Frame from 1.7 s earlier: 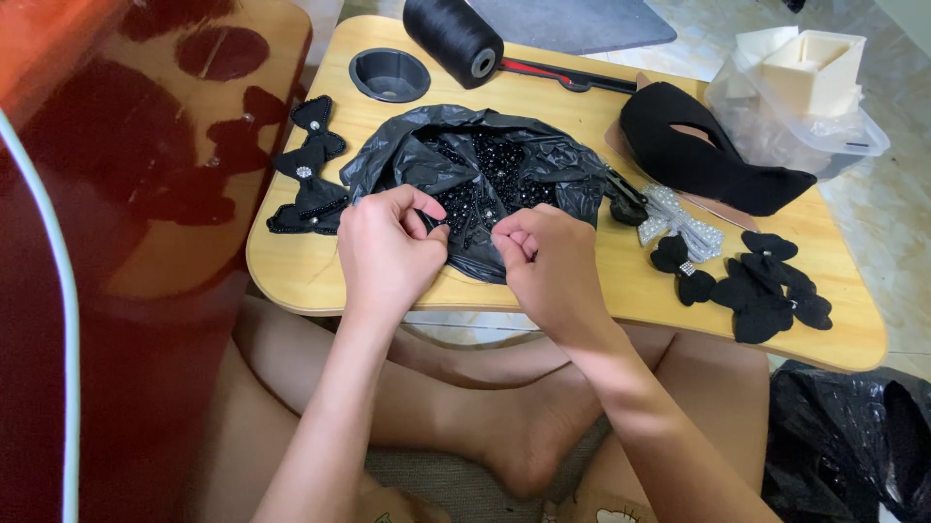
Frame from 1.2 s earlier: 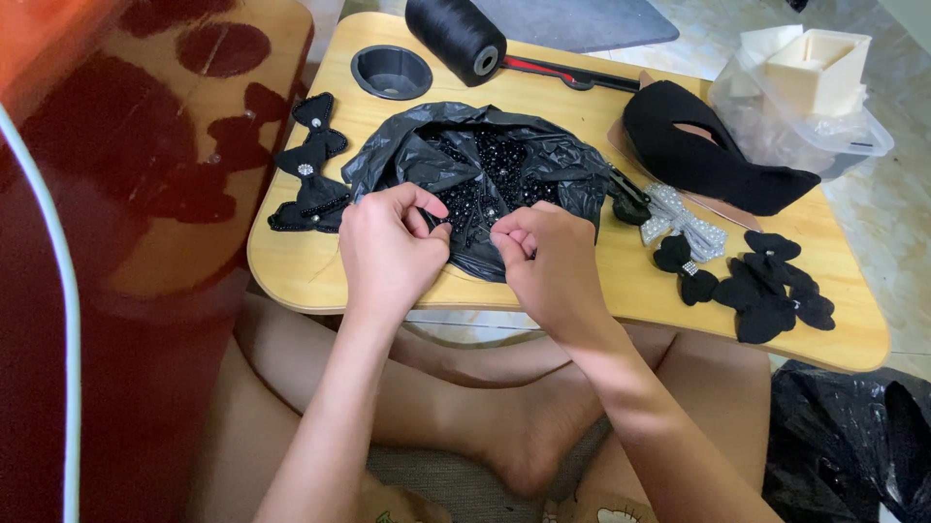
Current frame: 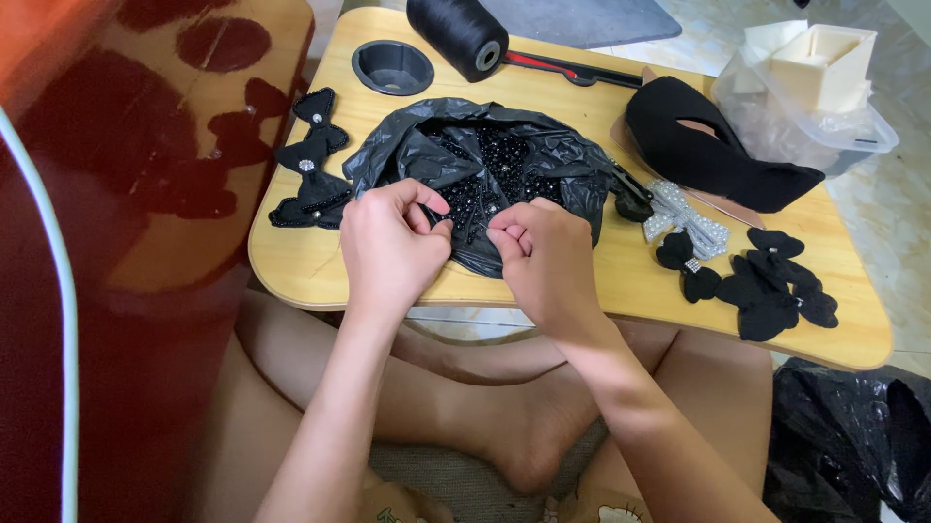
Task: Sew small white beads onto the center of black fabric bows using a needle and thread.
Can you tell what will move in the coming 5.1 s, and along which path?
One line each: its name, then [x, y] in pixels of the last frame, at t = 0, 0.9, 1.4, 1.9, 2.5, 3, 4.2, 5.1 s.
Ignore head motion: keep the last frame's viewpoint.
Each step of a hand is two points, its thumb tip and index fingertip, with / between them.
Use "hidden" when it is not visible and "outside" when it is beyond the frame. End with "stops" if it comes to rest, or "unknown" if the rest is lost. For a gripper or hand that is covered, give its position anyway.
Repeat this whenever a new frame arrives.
sewing needle with black thread: [484, 222] [508, 223] [506, 219] [502, 215] [488, 223] [498, 211] [492, 209] [573, 207]
left hand: [442, 233]/[443, 219] [453, 241]/[458, 232] [454, 238]/[456, 231] [451, 236]/[455, 230] [450, 234]/[454, 227] [451, 237]/[453, 230] [452, 232]/[456, 225] [569, 213]/[565, 191]
right hand: [497, 234]/[489, 226] [523, 233]/[517, 236] [518, 227]/[512, 230] [514, 226]/[503, 216] [500, 227]/[496, 230] [512, 214]/[504, 220] [512, 219]/[489, 210] [579, 220]/[563, 199]

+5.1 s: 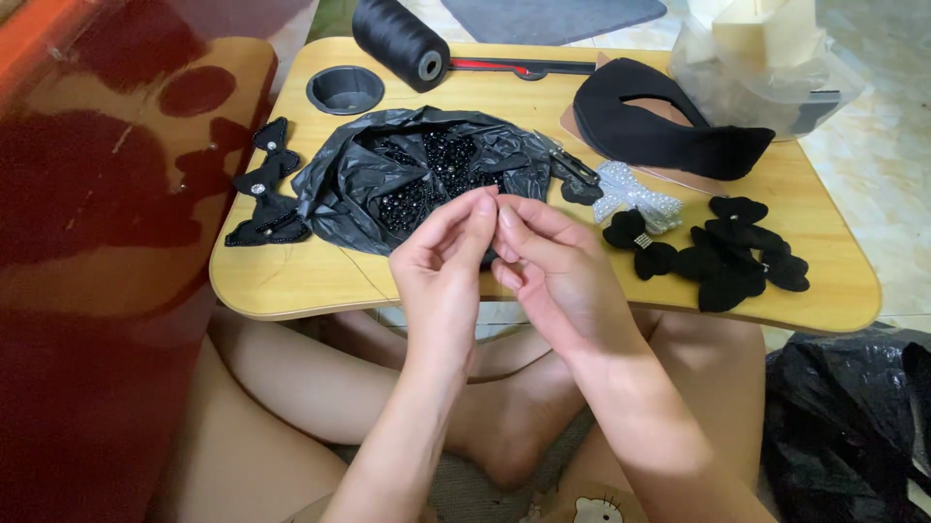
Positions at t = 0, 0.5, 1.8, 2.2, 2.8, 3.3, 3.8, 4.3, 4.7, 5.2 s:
black fabric bow with rhinestone center: [258, 189] [258, 189] hidden hidden hidden [444, 241] [459, 222] [417, 195] [424, 193] [429, 191]
sewing needle with black thread: [495, 200] [492, 208] hidden hidden hidden hidden hidden [450, 242] [458, 236] [458, 234]
left hand: [489, 207]/[485, 186] [503, 224]/[504, 223] [431, 192]/[430, 187] [440, 191]/[435, 208] [389, 191]/[422, 242] [428, 221]/[447, 220] [410, 208]/[441, 233] [411, 219]/[427, 229] [415, 223]/[432, 227] [453, 240]/[442, 225]
right hand: [500, 213]/[487, 194] [502, 210]/[496, 201] [466, 213]/[466, 162] [468, 217]/[456, 219] [441, 237]/[425, 235] [448, 262]/[442, 279] [457, 266]/[483, 278] [474, 244]/[468, 246] [475, 238]/[465, 234] [474, 238]/[467, 233]

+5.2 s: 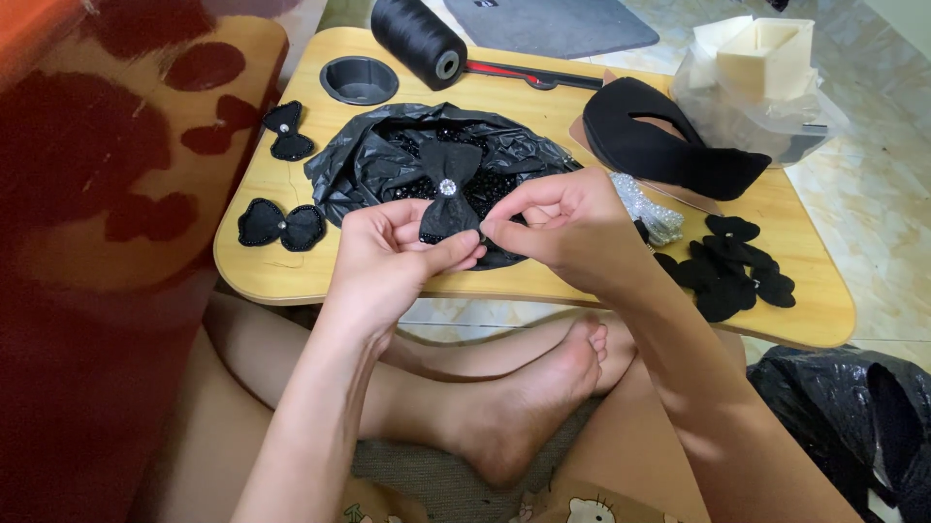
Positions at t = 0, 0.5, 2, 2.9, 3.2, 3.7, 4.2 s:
black fabric bow with rhinestone center: [448, 187] [441, 188] [254, 179] [358, 201] [364, 213] [375, 222] [391, 227]
sewing needle with black thread: [482, 230] [480, 226] hidden [421, 225] [421, 228] [428, 229] hidden
left hand: [476, 234]/[465, 220] [479, 233]/[465, 216] [294, 224]/[278, 206] [414, 216]/[392, 192] [414, 220]/[394, 206] [406, 237]/[385, 222] [430, 226]/[404, 203]
right hand: [496, 234]/[490, 228] [499, 232]/[491, 222] [762, 148]/[757, 146] [444, 240]/[419, 231] [447, 246]/[424, 238] [451, 246]/[429, 239] [449, 236]/[434, 247]

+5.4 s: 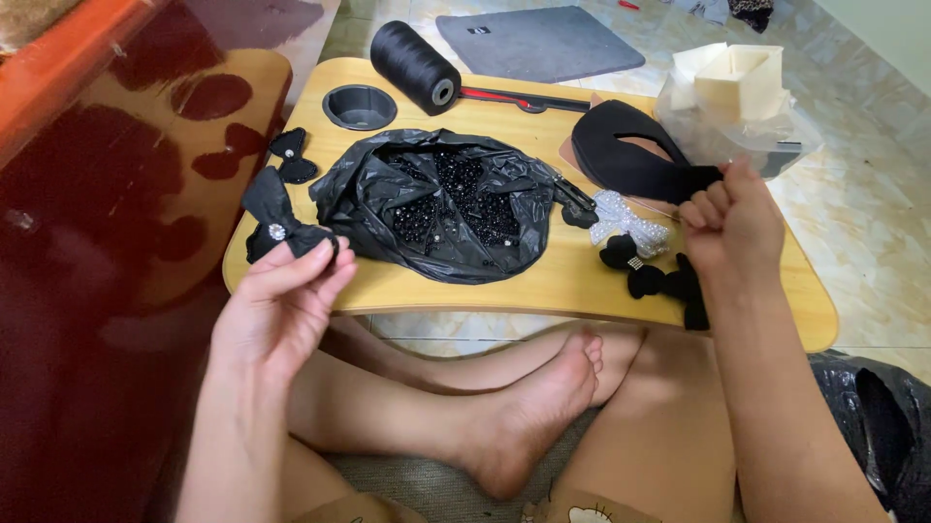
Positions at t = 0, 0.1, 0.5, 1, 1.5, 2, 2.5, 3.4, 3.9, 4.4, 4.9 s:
black fabric bow with rhinestone center: [276, 230] [281, 228] [315, 217] [371, 242] [418, 280] [424, 273] [427, 263] [433, 271] [434, 271] [437, 272] [442, 270]
sewing needle with black thread: hidden hidden hidden hidden [462, 249] [466, 247] [476, 245] [483, 256] [485, 259] stops
left hand: [320, 256]/[324, 243] [318, 263]/[328, 246] [342, 245]/[347, 239] [406, 261]/[405, 254] [436, 262]/[443, 257] [458, 268]/[453, 254] [461, 249]/[456, 242] [461, 256]/[457, 254] [462, 256]/[458, 255] [467, 253]/[463, 253] [471, 253]/[467, 253]
right hand: [743, 158]/[732, 170] [754, 159]/[740, 172] [619, 174]/[605, 164] [443, 253]/[432, 251] [464, 240]/[461, 243] [468, 240]/[467, 242] [473, 252]/[464, 248] [479, 237]/[477, 248] [481, 239]/[479, 252] [479, 243]/[478, 250] [480, 240]/[472, 241]

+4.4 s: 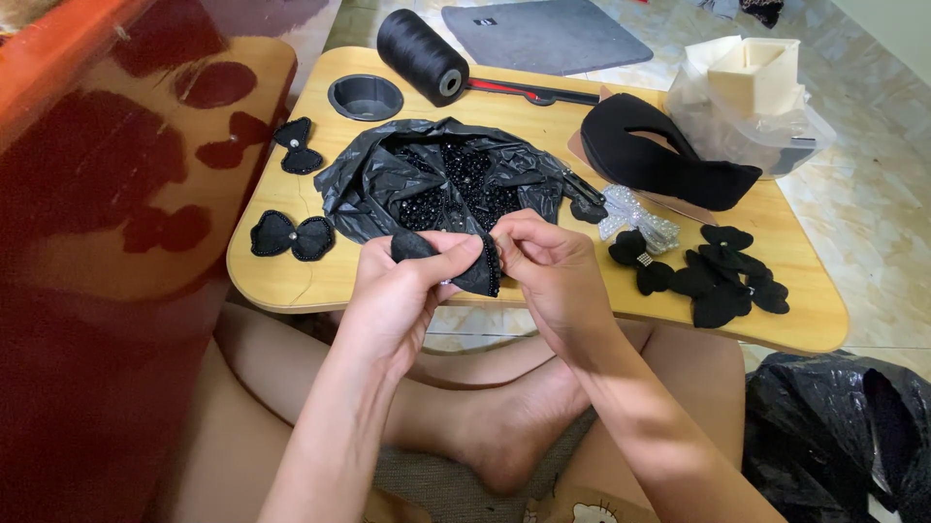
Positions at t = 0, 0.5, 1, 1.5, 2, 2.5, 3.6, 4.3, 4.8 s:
black fabric bow with rhinestone center: [445, 263] [450, 261] [449, 257] [449, 259] [451, 255] [406, 196] [393, 199] [402, 202] [407, 202]
sewing needle with black thread: [496, 250] [501, 251] [500, 275] [500, 295] [494, 236] hidden [463, 197] stops
left hand: [477, 244]/[472, 244] [480, 244]/[475, 245] [479, 239]/[474, 238] [476, 243]/[469, 242] [488, 239]/[480, 239] [423, 200]/[421, 203] [421, 184]/[419, 175] [433, 190]/[431, 181] [441, 192]/[439, 183]
right hand: [488, 234]/[487, 241] [489, 232]/[482, 232] [489, 239]/[483, 224] [492, 242]/[487, 223] [495, 246]/[498, 221] [648, 157]/[654, 154] [475, 211]/[462, 200] stops

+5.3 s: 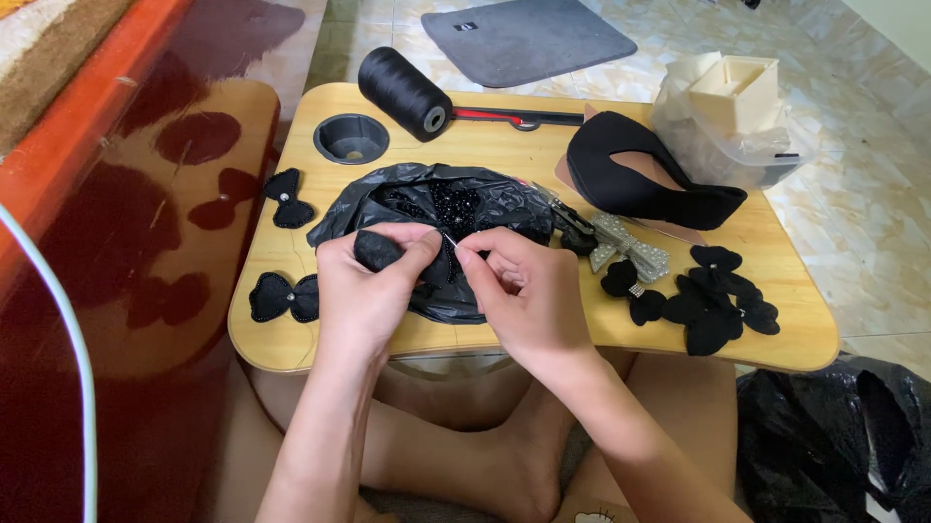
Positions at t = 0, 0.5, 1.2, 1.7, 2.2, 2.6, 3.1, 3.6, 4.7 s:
black fabric bow with rhinestone center: [390, 253] [394, 256] [409, 257] [439, 258] [386, 255] [359, 263] [386, 265] [384, 265] [476, 243]
sewing needle with black thread: [449, 241] [453, 240] [461, 239] [479, 238] [763, 157] [801, 151] [644, 199] [458, 254] hidden
left hand: [435, 242]/[429, 233] [444, 250]/[436, 235] [447, 248]/[450, 239] [455, 251]/[482, 247] [392, 271]/[410, 253] [395, 285]/[401, 275] [420, 261]/[412, 237] [398, 229]/[398, 226] [478, 232]/[478, 260]
right hand: [468, 258]/[454, 251] [473, 259]/[456, 254] [473, 252]/[463, 253] [477, 226]/[472, 225] [758, 150]/[748, 158] [819, 145]/[799, 160] [483, 237]/[462, 238] [460, 249]/[451, 258] [518, 236]/[513, 258]

